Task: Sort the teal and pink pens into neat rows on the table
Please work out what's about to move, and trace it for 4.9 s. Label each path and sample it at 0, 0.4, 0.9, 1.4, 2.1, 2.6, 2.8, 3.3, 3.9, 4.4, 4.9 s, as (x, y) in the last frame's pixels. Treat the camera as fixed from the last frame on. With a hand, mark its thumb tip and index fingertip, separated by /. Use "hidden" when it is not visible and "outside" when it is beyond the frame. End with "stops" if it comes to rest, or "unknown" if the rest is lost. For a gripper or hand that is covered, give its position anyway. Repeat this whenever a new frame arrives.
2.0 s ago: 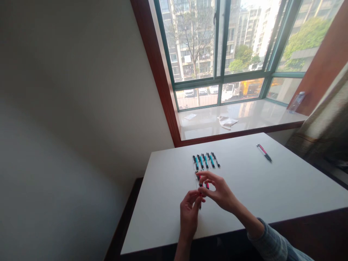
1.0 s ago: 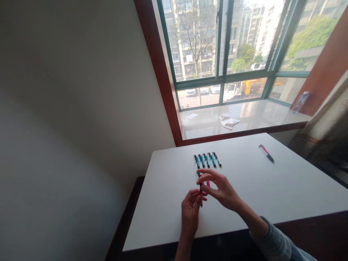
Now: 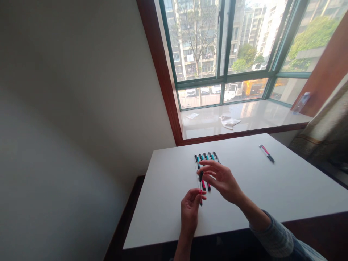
pink pen: (201, 198) (201, 196) (201, 195) (201, 195) (200, 195) (200, 195) (201, 196) (195, 194) (191, 202) (190, 201) (182, 201)
black pen grip: (201, 176) (216, 171) (217, 175) (215, 175) (212, 172) stops
thin ink refill: (200, 186) (200, 184) (200, 184) (200, 184) (200, 184) (198, 183) (202, 185) (219, 176) (207, 199) (206, 201) (209, 197)
left hand: (202, 193)/(202, 192) (202, 194)/(202, 193) (202, 193)/(202, 192) (201, 193)/(201, 192) (201, 192)/(201, 192) (200, 193)/(200, 192) (203, 194)/(203, 192) (195, 192)/(199, 193) (203, 195)/(203, 196) (200, 193)/(201, 195) (190, 190)/(191, 190)
right hand: (204, 177)/(199, 164) (214, 168)/(213, 165) (217, 179)/(213, 169) (218, 180)/(211, 170) (215, 177)/(209, 164) (207, 187)/(205, 187) (202, 190)/(202, 191) (218, 178)/(213, 179) (206, 199)/(203, 200) (207, 205)/(205, 202) (216, 204)/(214, 207)

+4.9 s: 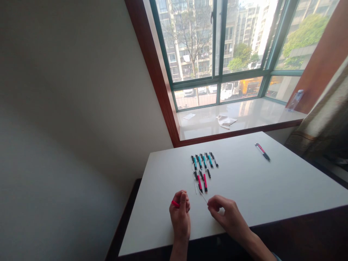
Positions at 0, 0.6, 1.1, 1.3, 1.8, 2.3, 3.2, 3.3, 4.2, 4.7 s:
pink pen: (177, 205) (178, 204) (187, 203) (192, 205) (192, 205) (188, 199) (197, 199) (199, 199) (202, 192) (222, 180)
thin ink refill: (204, 199) (209, 185) hidden hidden hidden hidden (208, 186) stops
left hand: (185, 193)/(186, 193) (187, 193)/(188, 193) (198, 196)/(200, 197) (204, 199)/(204, 203) (204, 200)/(205, 205) (195, 196)/(198, 191) (190, 195)/(190, 185) (190, 195)/(188, 186) (198, 200)/(198, 195) (196, 196)/(194, 193)
right hand: (211, 206)/(210, 209) (210, 185)/(208, 187) (209, 194)/(204, 188) (207, 204)/(199, 195) (205, 204)/(199, 201) (210, 175)/(203, 169) (199, 207)/(202, 208) (202, 206)/(204, 205) (207, 191)/(204, 187) (221, 183)/(223, 183)

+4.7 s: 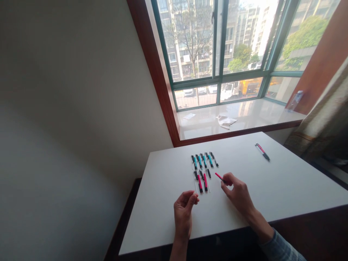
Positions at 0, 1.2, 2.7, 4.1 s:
pink pen: (222, 180) (211, 180) (211, 177) (211, 177)
right hand: (222, 182)/(224, 183) (214, 189)/(212, 187) (208, 173)/(206, 176) (265, 156)/(269, 158)

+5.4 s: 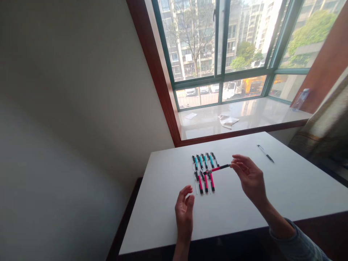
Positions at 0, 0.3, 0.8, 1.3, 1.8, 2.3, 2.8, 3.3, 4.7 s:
pink pen: (215, 170) (204, 199) (200, 202) (197, 201) (196, 201) (195, 205) (192, 207) (191, 205) (209, 203)
black pen grip: (225, 167) (210, 188) (205, 195) (203, 194) (202, 195) (200, 195) (197, 195) (196, 193) hidden
left hand: (192, 196)/(190, 188) (199, 201)/(195, 190) (205, 200)/(205, 196) (202, 198)/(204, 192) (201, 198)/(203, 192) (197, 197)/(200, 193) (194, 196)/(198, 193) (192, 195)/(196, 192) (213, 201)/(213, 204)
right hand: (233, 166)/(233, 158) (214, 181)/(212, 177) (207, 187)/(208, 185) (206, 188)/(206, 181) (205, 187)/(204, 178) (204, 187)/(201, 181) (209, 178)/(210, 169) (216, 175)/(213, 174) (212, 193)/(219, 203)

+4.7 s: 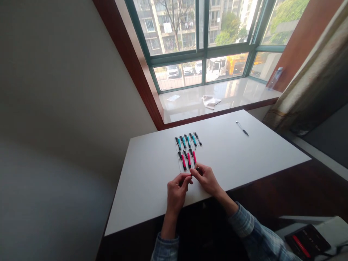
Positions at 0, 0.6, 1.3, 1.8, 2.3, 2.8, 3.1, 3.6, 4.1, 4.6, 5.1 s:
pink pen: (185, 178) (187, 178) (187, 177) (179, 175) (174, 183) (175, 182) (175, 180) (175, 182) (175, 181) (175, 182) (175, 177)
black pen grip: hidden (195, 169) (194, 168) (184, 168) (173, 171) (172, 162) (188, 145) (196, 153) stops
left hand: (192, 176)/(193, 179) (190, 175)/(193, 177) (191, 175)/(193, 179) (181, 176)/(187, 180) (173, 176)/(180, 180) (173, 175)/(180, 177) (173, 176)/(180, 176) (174, 175)/(180, 177) (174, 175)/(180, 177) (173, 175)/(179, 177) (176, 175)/(181, 181)
right hand: (191, 170)/(198, 177) (195, 171)/(192, 163) (193, 172)/(193, 163) (184, 173)/(184, 159) (174, 176)/(173, 159) (174, 164)/(174, 149) (188, 148)/(187, 140) (196, 156)/(193, 149) (197, 156)/(191, 147) (195, 155)/(193, 147) (174, 175)/(176, 177)

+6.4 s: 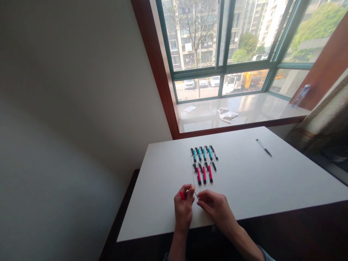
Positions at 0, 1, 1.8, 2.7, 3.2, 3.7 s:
pink pen: (184, 195) (178, 196) (179, 196) (190, 197) (186, 195) (189, 200)
thin ink refill: (197, 196) (214, 178) (214, 178) (215, 178) (215, 178) hidden
left hand: (194, 187)/(195, 191) (188, 187)/(189, 188) (190, 187)/(190, 188) (204, 193)/(204, 199) (192, 186)/(199, 184) (186, 187)/(198, 184)
right hand: (198, 202)/(197, 199) (214, 176)/(213, 176) (213, 175)/(212, 176) (203, 198)/(197, 196) (213, 167)/(210, 162) (211, 178)/(210, 177)

